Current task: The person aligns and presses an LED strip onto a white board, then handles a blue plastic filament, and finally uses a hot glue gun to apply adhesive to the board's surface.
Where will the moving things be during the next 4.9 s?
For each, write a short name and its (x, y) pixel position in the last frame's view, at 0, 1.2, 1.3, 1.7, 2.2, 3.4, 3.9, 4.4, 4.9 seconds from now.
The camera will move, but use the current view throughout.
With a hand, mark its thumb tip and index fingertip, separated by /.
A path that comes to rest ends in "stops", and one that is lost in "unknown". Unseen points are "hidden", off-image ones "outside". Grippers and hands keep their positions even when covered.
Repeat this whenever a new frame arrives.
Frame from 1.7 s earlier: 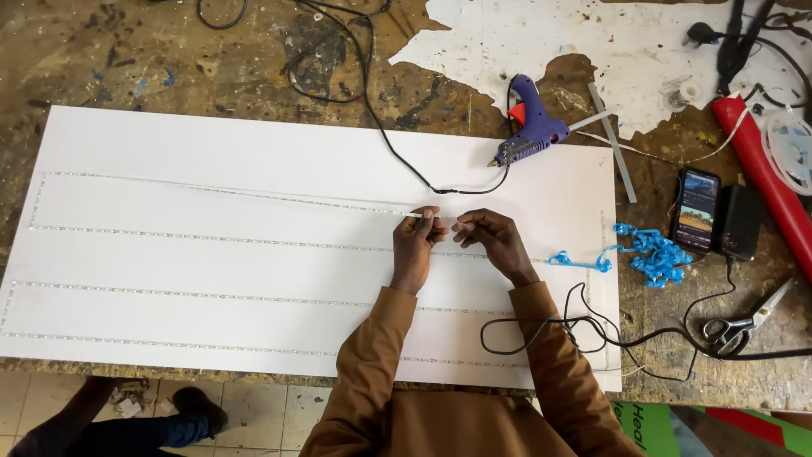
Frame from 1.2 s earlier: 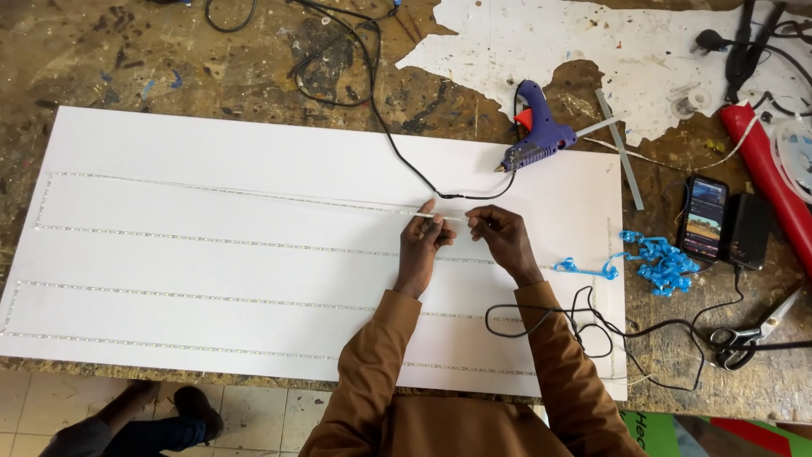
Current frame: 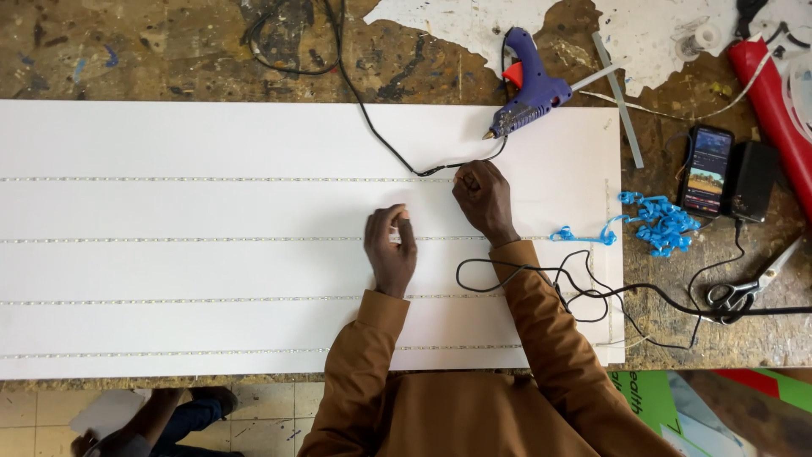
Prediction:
white LED strip: (218, 179) (226, 179) (226, 180) (226, 180) (227, 184) stops
short curled piece of blue backing tape: (584, 237) (584, 237) (584, 237) (584, 237) (584, 237) (584, 237) (642, 244) (618, 255) (618, 255)
left hand: (402, 214)/(406, 206) (383, 206)/(384, 197) (384, 207)/(384, 198) (384, 206)/(384, 195) (401, 205)/(387, 182) (454, 213)/(458, 185) (452, 213)/(455, 188) (556, 301)/(546, 243) (494, 358)/(491, 301)
right hand: (459, 179)/(458, 177) (462, 183)/(460, 181) (462, 183)/(460, 181) (461, 182)/(459, 181) (463, 185)/(459, 180) (459, 264)/(474, 228) (628, 268)/(671, 249) (544, 302)/(562, 274) (493, 311)/(518, 281)

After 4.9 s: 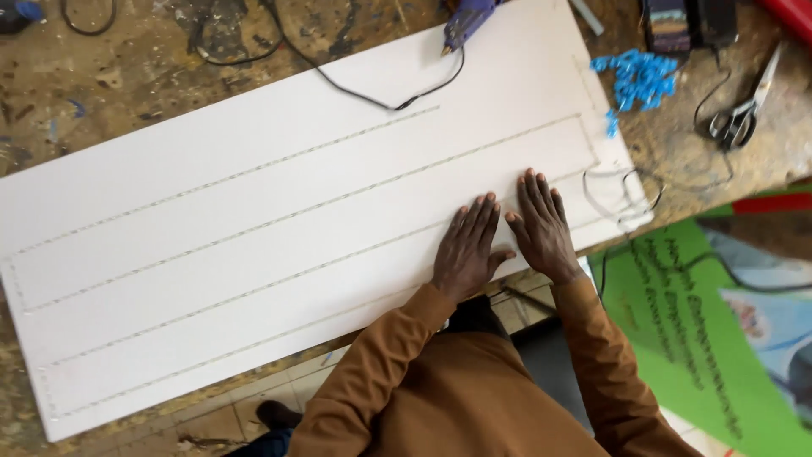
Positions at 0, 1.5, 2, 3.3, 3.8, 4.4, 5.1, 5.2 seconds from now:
left hand: (520, 255)/(499, 204) (140, 370)/(115, 330) (89, 363)/(55, 337) (278, 250)/(253, 221) (300, 222)/(279, 193) (369, 184)/(348, 151) (111, 261)/(81, 236) (89, 263)/(55, 241)
right hand: (505, 216)/(519, 180) (266, 295)/(285, 263) (106, 386)/(110, 340) (340, 231)/(346, 191) (522, 156)/(545, 121) (374, 166)/(373, 137) (233, 205)/(233, 178) (144, 249)/(143, 214)

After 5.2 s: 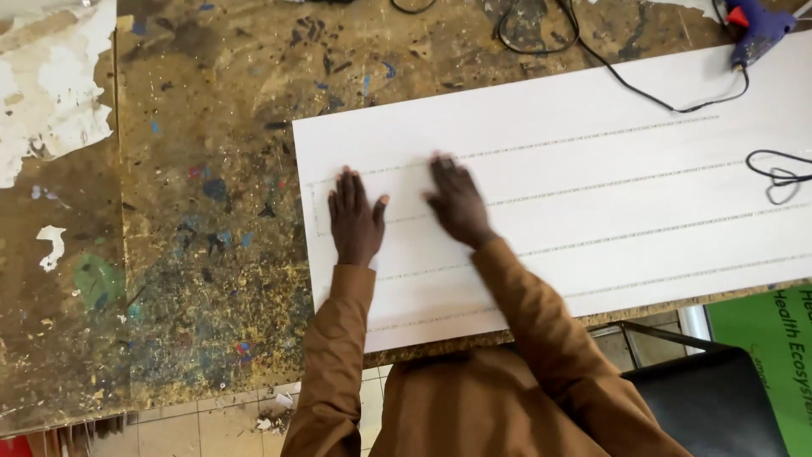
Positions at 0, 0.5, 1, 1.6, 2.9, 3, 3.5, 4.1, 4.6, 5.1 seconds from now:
left hand: (390, 195)/(356, 173) (368, 193)/(333, 174) (507, 174)/(489, 154) outside outside outside outside outside outside outside
right hand: (422, 194)/(432, 161) (421, 202)/(433, 169) (670, 191)/(659, 156) (805, 211)/(749, 182) outside outside outside outside outside outside

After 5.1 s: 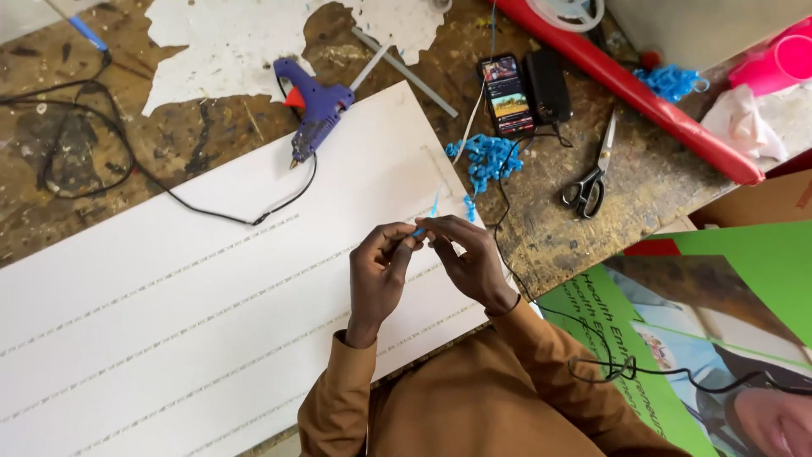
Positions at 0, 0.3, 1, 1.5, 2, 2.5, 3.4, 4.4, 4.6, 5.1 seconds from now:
LED strip with blue backing: (463, 142) (441, 144) (483, 129) (489, 129) (508, 133) (483, 137) (490, 132) (478, 124) (469, 125) (468, 128)
left hand: (411, 239)/(416, 230) (386, 253)/(392, 247) (422, 244)/(433, 247) (428, 236)/(437, 239) (442, 238)/(446, 235) (435, 251)/(441, 249) (434, 254)/(431, 238) (432, 252)/(430, 230) (430, 251)/(428, 230) (425, 252)/(424, 231)
right hand: (431, 231)/(419, 226) (404, 242)/(393, 239) (435, 245)/(425, 244) (440, 230)/(434, 227) (451, 237)/(443, 237) (449, 248)/(444, 249) (446, 252)/(444, 257) (442, 249)/(438, 254) (439, 248)/(434, 253) (436, 249)/(428, 255)

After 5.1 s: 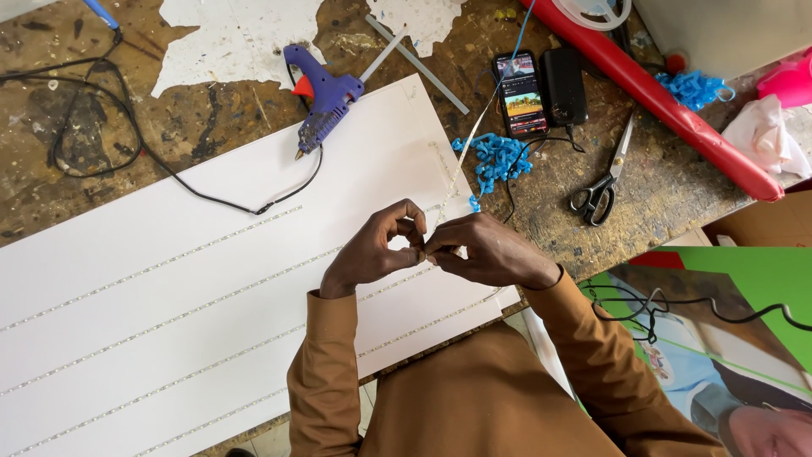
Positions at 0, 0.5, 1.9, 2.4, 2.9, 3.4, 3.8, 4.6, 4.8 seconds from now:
LED strip with blue backing: (468, 142) (468, 143) (474, 146) (473, 136) (479, 129) (482, 123) (481, 122) (481, 123) (484, 116)
left hand: (425, 256)/(424, 236) (419, 252)/(421, 233) (419, 240)/(407, 222) (411, 212)/(410, 205) (415, 199)/(416, 194) (419, 188)/(425, 184) (421, 188)/(428, 182) stops
right hand: (435, 255)/(427, 261) (429, 255)/(424, 257) (428, 240)/(423, 241) (419, 207)/(411, 203) (421, 199)/(417, 195) (432, 188)/(430, 188) (433, 187)/(431, 187) (438, 189)/(439, 189) (435, 189)/(439, 191)

